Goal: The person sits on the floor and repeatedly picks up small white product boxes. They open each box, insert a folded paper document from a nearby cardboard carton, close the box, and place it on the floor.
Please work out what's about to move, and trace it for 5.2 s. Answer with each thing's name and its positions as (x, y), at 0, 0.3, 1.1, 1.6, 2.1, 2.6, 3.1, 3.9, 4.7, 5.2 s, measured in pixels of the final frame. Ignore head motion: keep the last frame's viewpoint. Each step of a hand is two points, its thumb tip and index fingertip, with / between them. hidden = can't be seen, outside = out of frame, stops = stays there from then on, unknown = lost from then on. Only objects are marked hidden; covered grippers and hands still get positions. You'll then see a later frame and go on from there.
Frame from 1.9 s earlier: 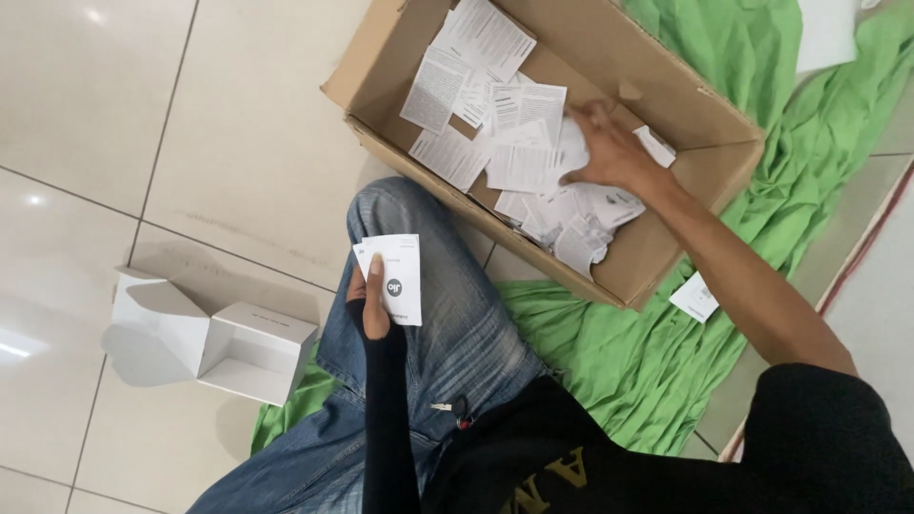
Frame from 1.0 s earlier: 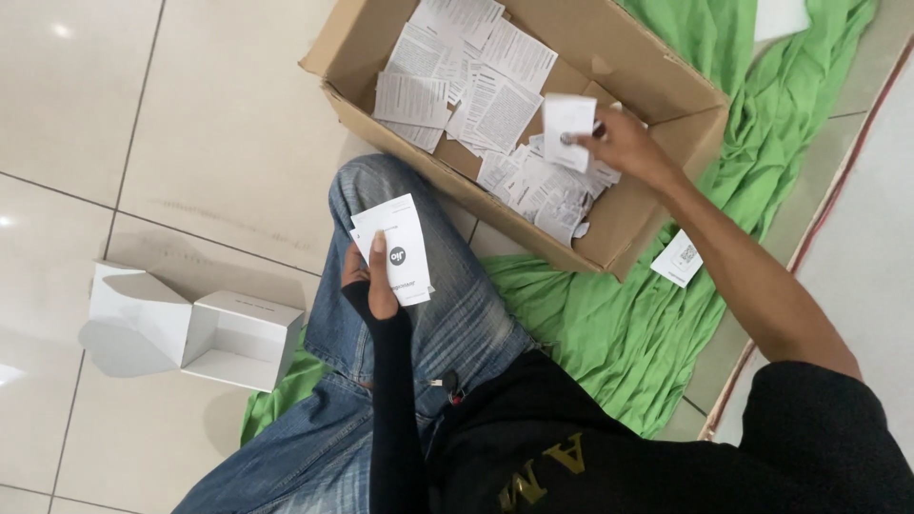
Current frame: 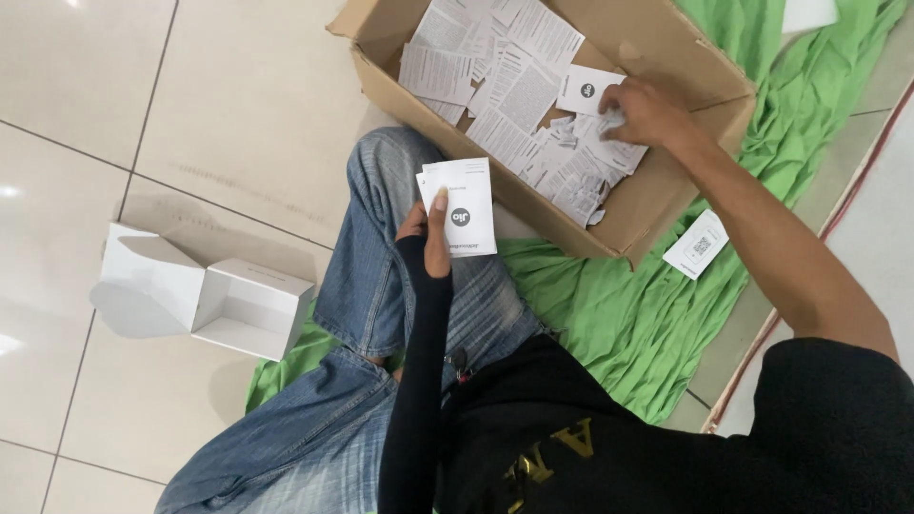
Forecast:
bunch of white leaflets with round logo: (460, 207) (452, 212) (293, 312) (273, 328) (273, 328) (273, 328) (273, 328) (273, 328) (273, 328) hidden
folded white cardboard insert: hidden hidden hidden hidden outside outside outside (235, 352) (200, 337) (250, 329)
left hand: (440, 198)/(452, 204) (430, 203)/(442, 202) (285, 323)/(271, 314) (213, 511)/outside outside outside outside (211, 357)/(197, 356) (224, 355)/(186, 368) (222, 342)/(201, 336)
right hand: (608, 128)/(608, 112) (555, 145)/(552, 118) (299, 291)/(276, 257) (161, 457)/(122, 442) outside outside outside (208, 334)/(192, 336) (214, 344)/(193, 330) (246, 337)/(246, 335)

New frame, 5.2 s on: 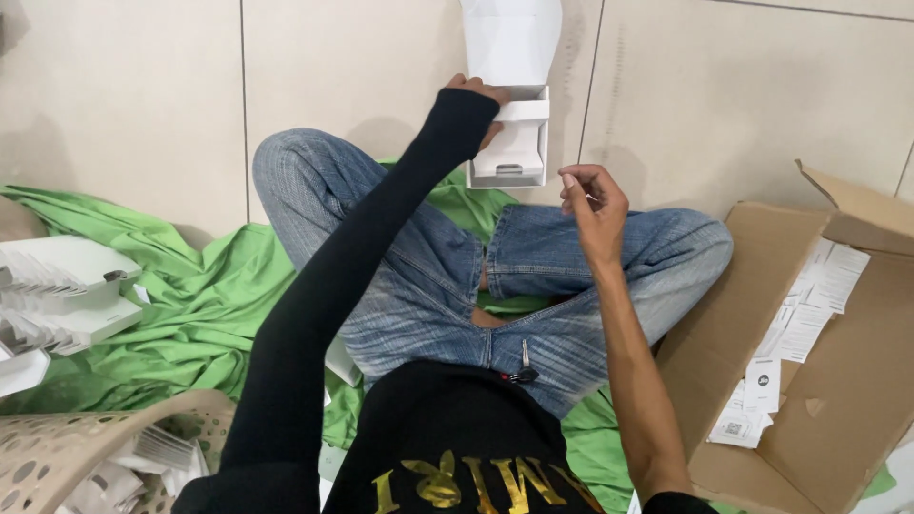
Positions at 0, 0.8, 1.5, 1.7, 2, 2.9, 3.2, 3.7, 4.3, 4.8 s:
white product box: (508, 126) (508, 126) (508, 126) (508, 126) (508, 126) (525, 78) (538, 99) (534, 111) (528, 134) (552, 88)
folded white cardboard insert: (510, 140) (513, 116) (513, 116) (513, 116) (513, 116) hidden hidden hidden hidden hidden
white cardboard insert with hole: hidden (306, 372) (276, 390) (317, 335) (535, 152) (527, 92) hidden hidden hidden hidden
left hand: (504, 122)/(507, 97) (289, 370)/(267, 349) (270, 421)/(243, 375) (273, 376)/(242, 313) (486, 178)/(483, 108) (519, 15)/outside (505, 93)/(506, 31) (511, 107)/(502, 49) (498, 157)/(515, 84) (531, 149)/(533, 107)
right hand: (568, 178)/(563, 173) (325, 376)/(305, 339) (292, 395)/(264, 365) (365, 340)/(339, 287) (577, 184)/(578, 114) (588, 3)/outside (562, 99)/(578, 51) (559, 129)/(575, 72) (566, 190)/(571, 107) (537, 191)/(546, 145)

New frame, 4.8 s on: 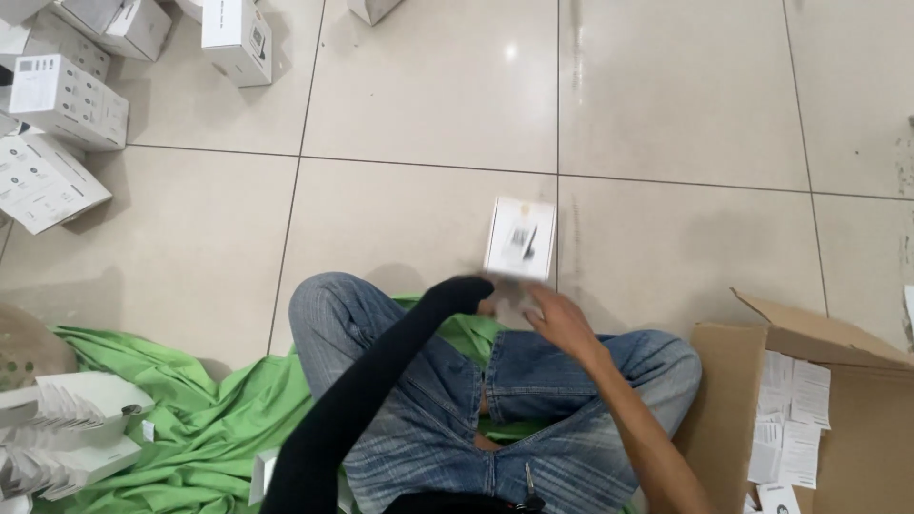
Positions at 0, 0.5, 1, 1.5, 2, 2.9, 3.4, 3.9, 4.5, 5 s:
white leaflet with round logo: (778, 501) (778, 501) (778, 501) (778, 501) (778, 501) (778, 501) (778, 501) (778, 501) (778, 501) (760, 501)
white product box: (49, 183) (49, 183) (33, 196) (347, 214) (512, 274) (501, 263) (510, 252) stops
bunch of white leaflets with QR code: hidden hidden hidden hidden hidden hidden hidden hidden (785, 418) (664, 425)
left hand: (504, 292)/(503, 260) (228, 212)/(173, 174) (65, 198)/outside (278, 269)/(279, 222) (496, 304)/(493, 298) (546, 297)/(555, 242) (787, 430)/(854, 413) (732, 429)/(764, 414) (787, 437)/(820, 441) (651, 396)/(673, 407)
right hand: (514, 327)/(517, 289) (287, 267)/(272, 230) (298, 341)/(268, 311) (330, 220)/(369, 152) (528, 273)/(539, 264) (774, 437)/(779, 422) (769, 470)/(815, 448) (782, 492)/(825, 479) outside outside

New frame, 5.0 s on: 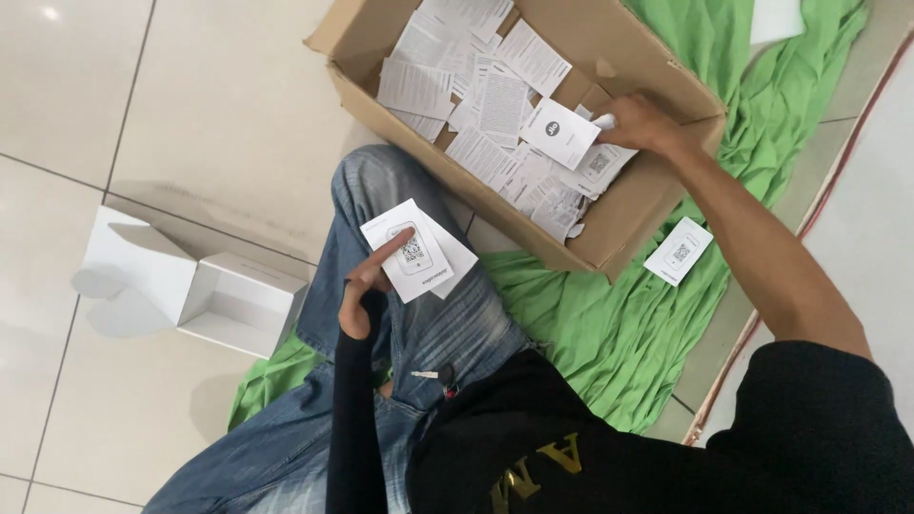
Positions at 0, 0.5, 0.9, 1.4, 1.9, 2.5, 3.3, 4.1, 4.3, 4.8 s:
bunch of white leaflets with QR code: (416, 251) (389, 269) (331, 290) (252, 319) (281, 302) (246, 360) stops
folded white cardboard insert: hidden hidden hidden hidden hidden hidden outside outside outside (205, 391)
left hand: (366, 273)/(392, 244) (383, 286)/(384, 256) (330, 295)/(302, 280) (252, 321)/(230, 318) (279, 304)/(251, 303) (230, 502)/outside outside outside outside (175, 407)/(161, 393)
right hand: (591, 136)/(587, 115) (614, 99)/(614, 90) (545, 103)/(548, 90) (244, 311)/(232, 288) (270, 317)/(242, 304) (202, 475)/(167, 465) outside outside outside/(244, 483) (193, 362)/(162, 357)

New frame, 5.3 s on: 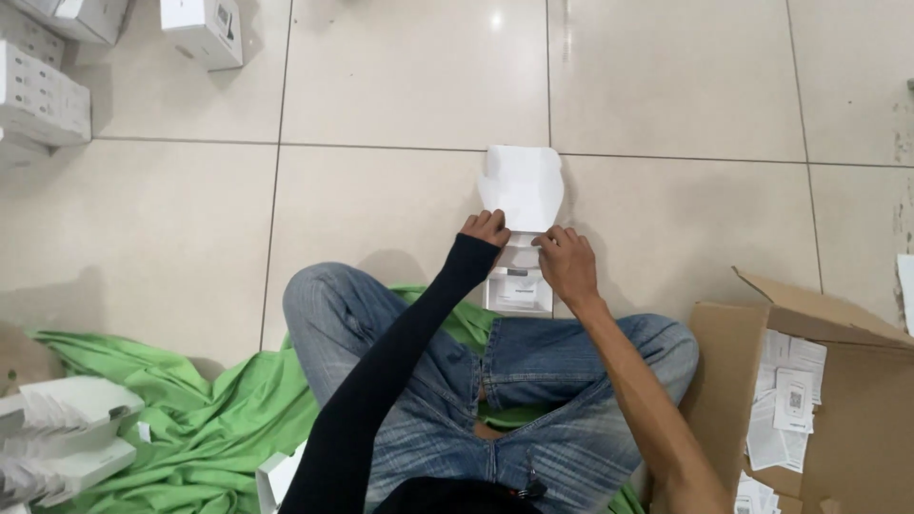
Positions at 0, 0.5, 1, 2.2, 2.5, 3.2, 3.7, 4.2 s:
white product box: (520, 260) (520, 260) (520, 260) (520, 260) (520, 260) (520, 260) (525, 244) (551, 233)
white cardboard insert with hole: hidden (305, 458) (309, 505) (530, 236) (525, 233) (528, 237) (527, 245) hidden
left hand: (501, 246)/(502, 242) (270, 400)/(258, 388) outside/(303, 474) (500, 254)/(494, 204) (502, 256)/(499, 204) (506, 257)/(509, 208) (509, 238)/(484, 196) (518, 237)/(521, 186)
right hand: (541, 253)/(536, 245) (337, 377)/(325, 360) (343, 482)/(319, 458) (560, 260)/(556, 208) (549, 261)/(552, 209) (550, 259)/(552, 212) (544, 236)/(567, 202) (571, 233)/(576, 201)

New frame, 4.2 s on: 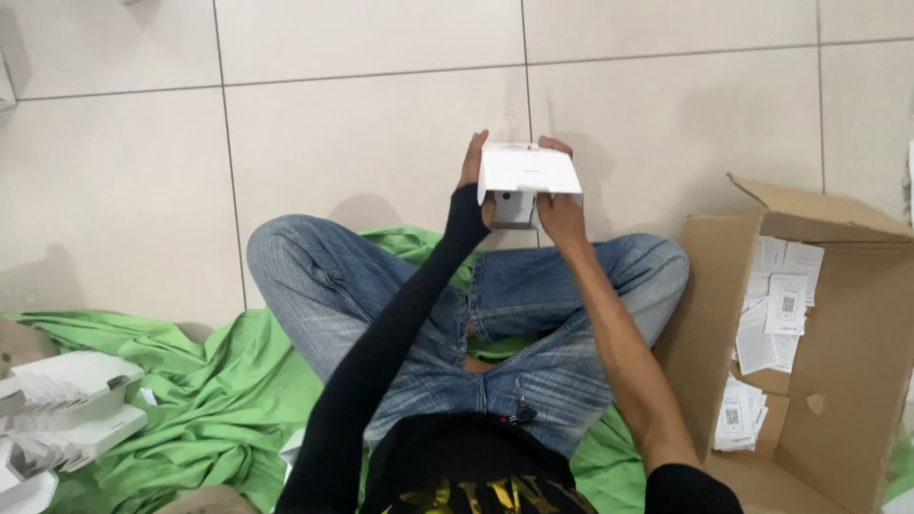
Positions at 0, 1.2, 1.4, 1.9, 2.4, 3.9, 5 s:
white product box: (523, 180) (513, 209) (511, 207) (512, 197) hidden hidden hidden
white product box: hidden outside outside outside outside outside (439, 220)
left hand: (487, 188)/(483, 133) (488, 253)/(468, 211) (486, 253)/(467, 211) (476, 250)/(465, 218) (472, 235)/(476, 180) outside (457, 254)/(468, 212)
right hand: (542, 179)/(545, 143) (533, 244)/(553, 201) (534, 243)/(555, 202) (529, 257)/(544, 248) (476, 242)/(458, 194) (198, 218)/(162, 172) (487, 200)/(463, 187)

